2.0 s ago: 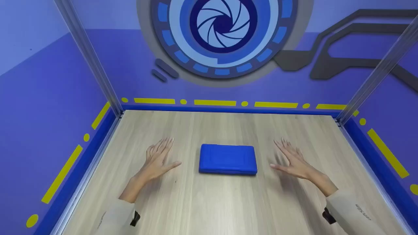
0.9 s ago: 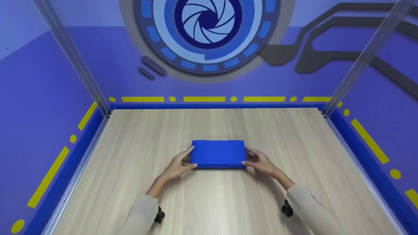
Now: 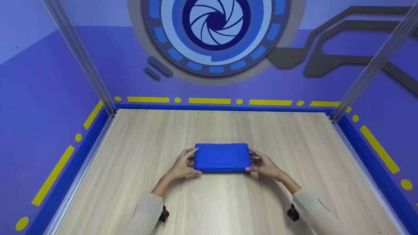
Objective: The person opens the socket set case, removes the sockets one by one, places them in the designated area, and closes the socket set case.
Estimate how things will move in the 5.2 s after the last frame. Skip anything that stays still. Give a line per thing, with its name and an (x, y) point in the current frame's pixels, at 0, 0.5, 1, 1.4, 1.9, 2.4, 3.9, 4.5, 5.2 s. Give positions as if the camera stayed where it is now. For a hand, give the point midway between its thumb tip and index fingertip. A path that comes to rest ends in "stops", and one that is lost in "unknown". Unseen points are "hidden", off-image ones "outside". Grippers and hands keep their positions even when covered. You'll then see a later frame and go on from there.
right hand: (250, 160) (249, 162) (245, 160) (246, 159) (252, 159) (236, 173) (254, 170) (250, 168) (251, 167)

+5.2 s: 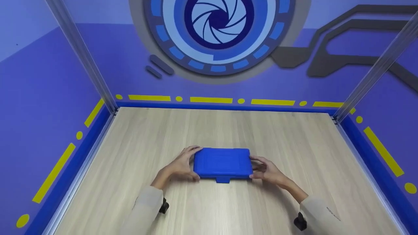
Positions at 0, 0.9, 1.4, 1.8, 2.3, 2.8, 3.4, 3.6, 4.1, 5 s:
blue socket set case: (223, 163) (223, 165) (223, 160) (223, 158) (223, 157) (222, 161) (217, 167) (214, 170) (210, 172) (209, 172)
left hand: (204, 165) (201, 157) (199, 164) (199, 163) (201, 166) (201, 169) (194, 176) (190, 178) (186, 181) (186, 181)
right hand: (252, 168) (253, 152) (252, 140) (250, 147) (248, 157) (248, 163) (245, 171) (242, 174) (239, 175) (215, 152)

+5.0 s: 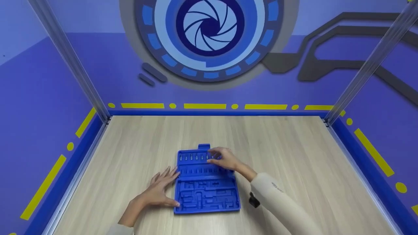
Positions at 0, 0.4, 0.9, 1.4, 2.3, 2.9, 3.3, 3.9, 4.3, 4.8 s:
small metal bit socket: (181, 158) (181, 158) (181, 158) (181, 156) (182, 154) (192, 155) (209, 155) (236, 152) (241, 155) (238, 159)
right hand: (210, 158) (192, 159) (185, 159) (184, 158) (184, 157) (196, 153) (211, 156) (237, 155) (242, 157) (240, 161)

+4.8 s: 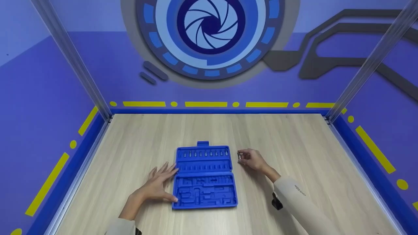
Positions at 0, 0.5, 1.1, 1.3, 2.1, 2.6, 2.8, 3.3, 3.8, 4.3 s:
right hand: (241, 158) (239, 159) (240, 154) (234, 151) (193, 155) (186, 155) stops

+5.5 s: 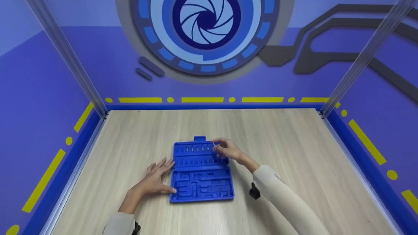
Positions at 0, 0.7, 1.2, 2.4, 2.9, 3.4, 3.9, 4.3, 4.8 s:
small metal bit socket: (214, 144) (237, 145) (244, 148) (241, 150) stops
right hand: (216, 147) (239, 148) (246, 151) (242, 153) (243, 149) (233, 144) (208, 148) (190, 150) (189, 150)

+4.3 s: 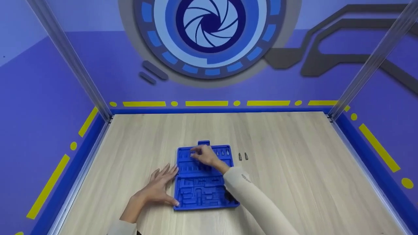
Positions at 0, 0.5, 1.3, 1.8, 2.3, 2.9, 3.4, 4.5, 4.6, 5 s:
small metal bit socket: (191, 154) (191, 154) (192, 151) (192, 151) (197, 148) (224, 145) (244, 147) (252, 156) stops
right hand: (194, 155) (194, 155) (193, 155) (193, 154) (199, 149) (225, 147) (244, 149) (253, 157) stops

